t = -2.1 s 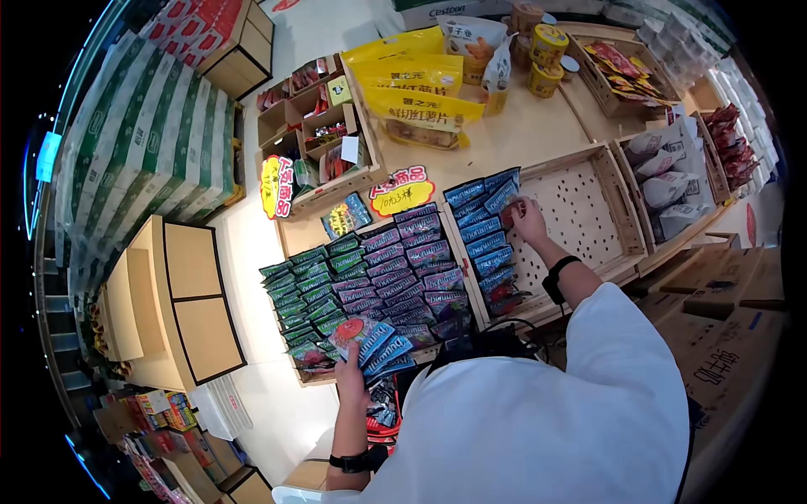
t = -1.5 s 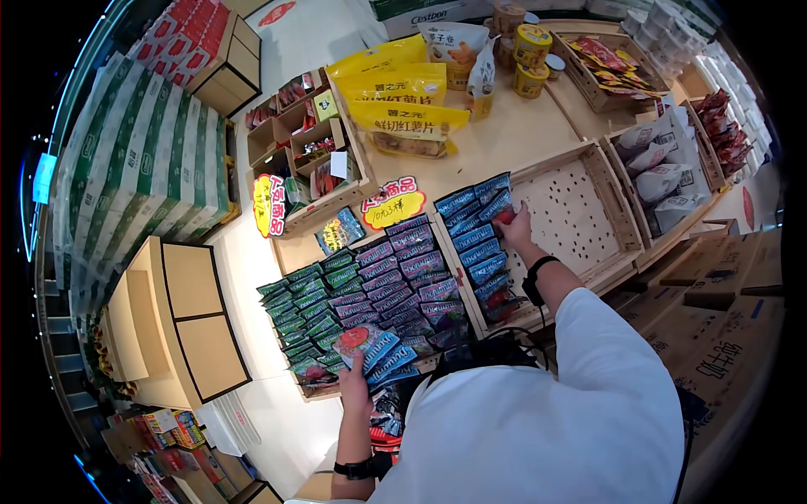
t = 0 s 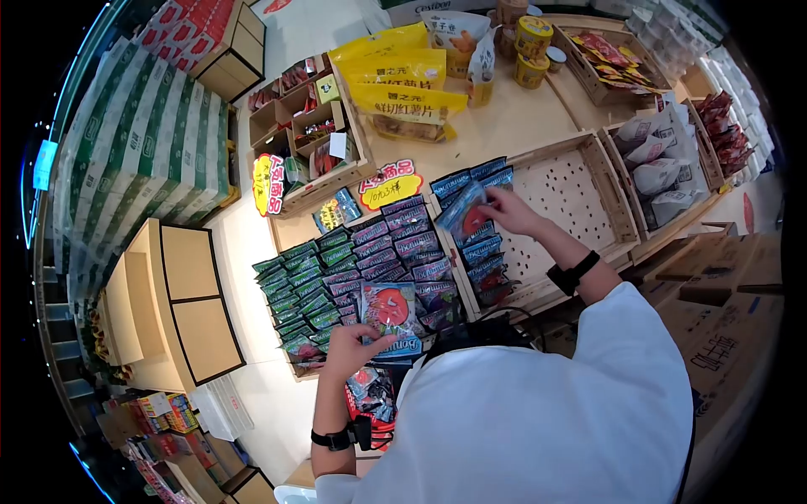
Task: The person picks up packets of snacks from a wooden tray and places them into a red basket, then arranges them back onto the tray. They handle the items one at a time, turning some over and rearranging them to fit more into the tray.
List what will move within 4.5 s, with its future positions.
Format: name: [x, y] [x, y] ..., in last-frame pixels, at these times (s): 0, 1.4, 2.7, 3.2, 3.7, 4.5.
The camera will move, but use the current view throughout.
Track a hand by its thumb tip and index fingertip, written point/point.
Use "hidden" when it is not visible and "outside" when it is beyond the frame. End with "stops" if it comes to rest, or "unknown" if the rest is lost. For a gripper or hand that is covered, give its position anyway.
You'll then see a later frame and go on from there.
blue snack packet: [464, 212] [505, 198] stops
blue snack packet: [388, 307] [412, 280] [509, 220] stops
blue snack packet: [396, 344] [417, 318] [389, 314] [441, 287] [524, 224] [510, 231]
left hand: [393, 338]/[379, 340] [411, 321]/[401, 314] [390, 319]/[385, 305] [429, 306]/[439, 280] [361, 345]/[356, 344] [383, 414]/[376, 414]
right hand: [481, 209]/[479, 201] [429, 277]/[402, 261] [519, 212]/[526, 201] [451, 286]/[429, 272] [537, 223]/[539, 219] [515, 233]/[527, 215]

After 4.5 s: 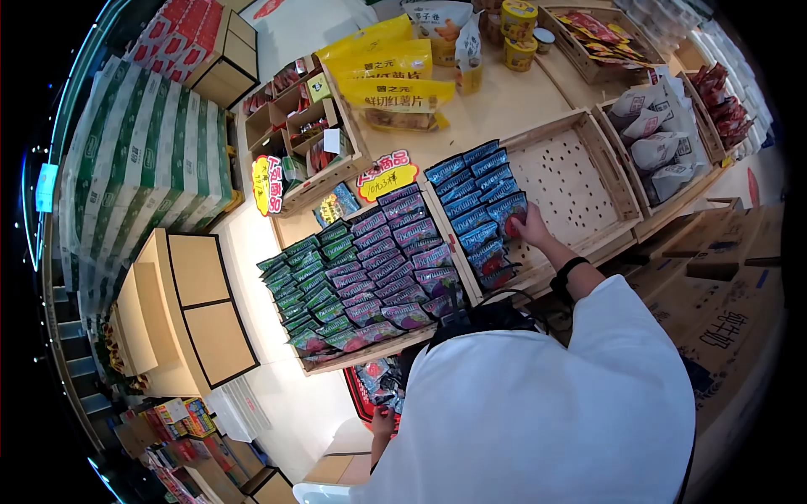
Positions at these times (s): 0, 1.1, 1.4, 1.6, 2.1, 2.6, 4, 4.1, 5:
blue snack packet: hidden hidden hidden hidden hidden hidden [536, 206] [536, 230] [513, 219]
blue snack packet: hidden [377, 365] [377, 365] [377, 365] [373, 370] [372, 408] [329, 412] [331, 416] [343, 410]
left hand: [392, 404]/[385, 405] [399, 417]/[393, 417] [379, 395]/[374, 399] [372, 386]/[364, 394] [372, 378]/[366, 380] [373, 416]/[371, 411] [333, 410]/[333, 412] [334, 414]/[335, 416] [344, 405]/[346, 416]
right hand: [513, 216]/[525, 197] [375, 347]/[387, 349] [385, 398]/[375, 392] [376, 381]/[367, 370] [370, 376]/[362, 364] [363, 410]/[353, 409] [540, 193]/[542, 193] [541, 212]/[544, 212] [509, 227]/[531, 197]

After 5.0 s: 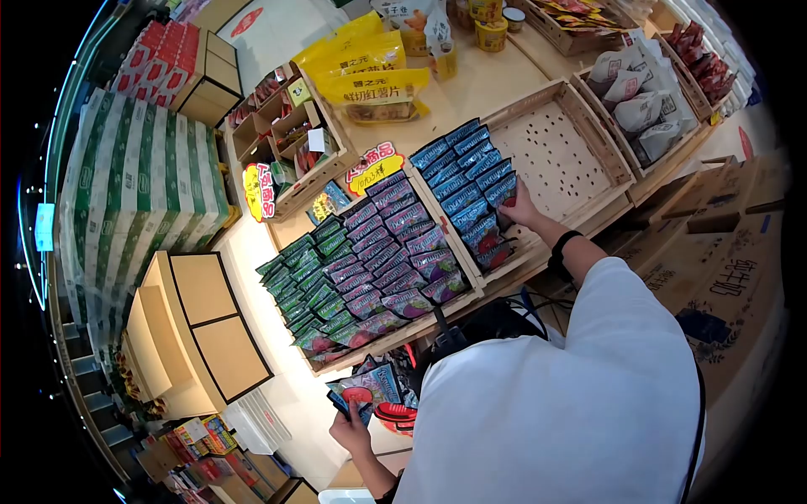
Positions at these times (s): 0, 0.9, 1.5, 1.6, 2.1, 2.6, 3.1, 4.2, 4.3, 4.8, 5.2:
blue snack packet: [368, 389] [382, 307] [520, 207] [527, 217] [519, 213] [520, 222] [512, 215] hidden hidden [513, 194] [513, 194]
blue snack packet: hidden hidden [370, 333] [370, 337] [371, 342] [373, 332] [384, 312] [491, 222] [514, 197] [534, 189] [526, 217]
blue snack packet: hidden hidden hidden hidden hidden hidden hidden hidden [456, 234] [405, 264] [399, 279]
blue snack packet: [349, 403] [377, 327] [354, 340] [353, 343] [354, 349] [355, 337] [370, 316] [454, 225] [443, 232] [391, 264] [383, 280]
left hand: [351, 398]/[354, 410] [363, 330]/[355, 351] [352, 343]/[350, 349] [351, 346]/[349, 352] [350, 350]/[349, 354] [351, 338]/[348, 347] [363, 312]/[355, 321] [458, 226]/[432, 234] [445, 228]/[424, 236] [390, 259]/[380, 266] [383, 275]/[373, 283]
right hand: [500, 204]/[519, 171] [388, 310]/[378, 290] [521, 194]/[515, 192] [524, 206]/[519, 206] [523, 194]/[516, 184] [517, 213]/[507, 200] [512, 202]/[506, 188] [495, 206]/[493, 193] [519, 183]/[519, 174] [550, 184]/[543, 179] [534, 219]/[530, 201]

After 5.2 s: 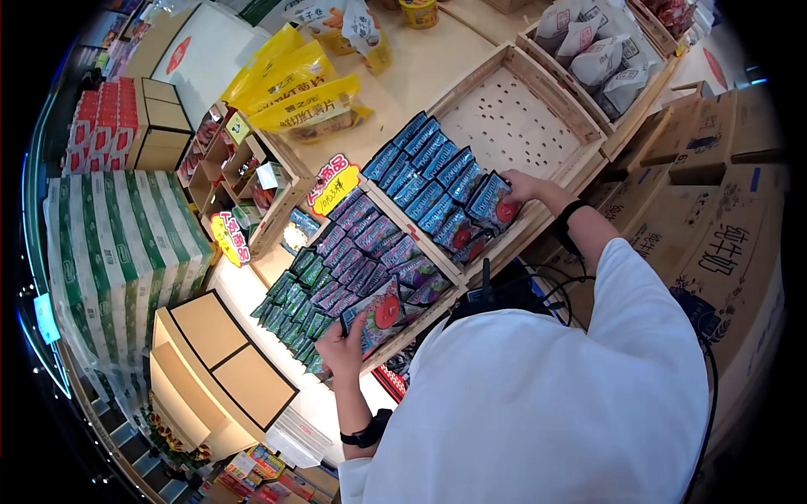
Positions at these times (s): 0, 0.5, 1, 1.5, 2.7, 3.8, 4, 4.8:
blue snack packet: [377, 311] [373, 320] [376, 321] [381, 315] [449, 243] [443, 235] [446, 231] [436, 222]
blue snack packet: [362, 318] [361, 329] [365, 329] [372, 323] [375, 305] [372, 337] [371, 337] [377, 343]
left hand: [361, 312]/[354, 320] [360, 317]/[349, 334] [363, 318]/[353, 332] [373, 314]/[360, 330] [373, 294]/[368, 309] [364, 315]/[363, 332] [364, 317]/[363, 334] [364, 331]/[365, 348]
right hand: [504, 202]/[497, 184] [496, 199]/[489, 179] [483, 205]/[492, 185] [454, 210]/[456, 195] [459, 231]/[458, 223] [453, 222]/[443, 211] [450, 228]/[441, 222] [434, 219]/[430, 212]

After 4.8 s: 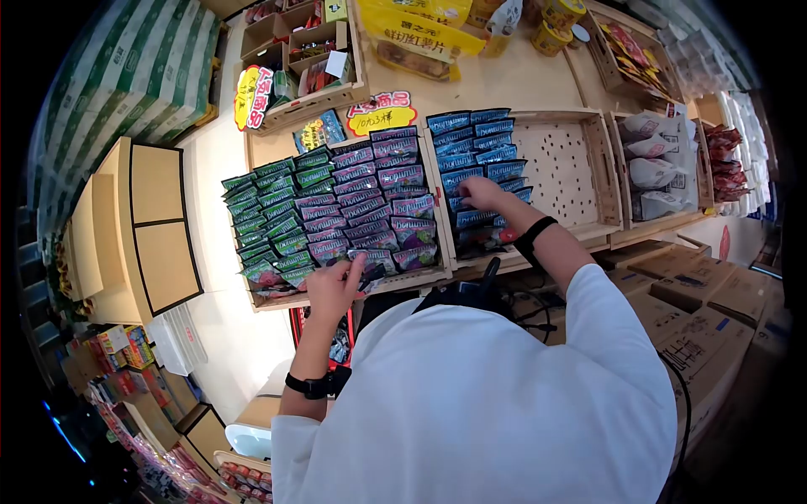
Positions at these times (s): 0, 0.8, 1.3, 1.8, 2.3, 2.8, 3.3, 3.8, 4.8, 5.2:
blue snack packet: [367, 276] [356, 285] [359, 281] [418, 241] [561, 129] [537, 119] [559, 140] [535, 128] [530, 123] [526, 133]
left hand: [362, 257]/[349, 275] [355, 258]/[343, 276] [356, 258]/[344, 277] [403, 220]/[394, 229] [357, 261]/[344, 248] [355, 356]/[348, 356] [353, 354]/[347, 355] [351, 347]/[348, 350] [353, 343]/[349, 344] [336, 326]/[338, 335]
right hand: [463, 198]/[463, 190] [486, 197]/[482, 182] [469, 194]/[468, 179] [427, 251]/[412, 216] [553, 145]/[553, 133] [535, 127]/[539, 117] [554, 137]/[552, 125] [531, 125]/[532, 119] [536, 132]/[540, 122] [646, 109]/[642, 103]

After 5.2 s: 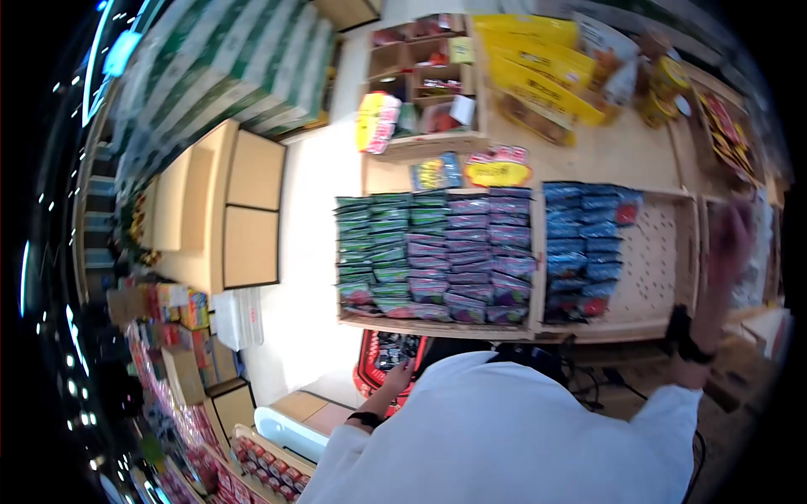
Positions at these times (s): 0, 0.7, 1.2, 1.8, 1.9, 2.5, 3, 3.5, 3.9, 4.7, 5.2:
bunch of blue and black snack packets: hidden hidden hidden hidden hidden [387, 378] [387, 378] [390, 367] [394, 361] [389, 377] [346, 422]
left hand: [414, 356]/[412, 365] [393, 346]/[392, 350] [392, 344]/[390, 344] [392, 361]/[392, 358] [391, 368]/[390, 364] [405, 434]/[402, 432] [391, 420]/[382, 415] [392, 364]/[387, 366] [395, 357]/[389, 367] [388, 380]/[386, 381] [344, 426]/[341, 421]

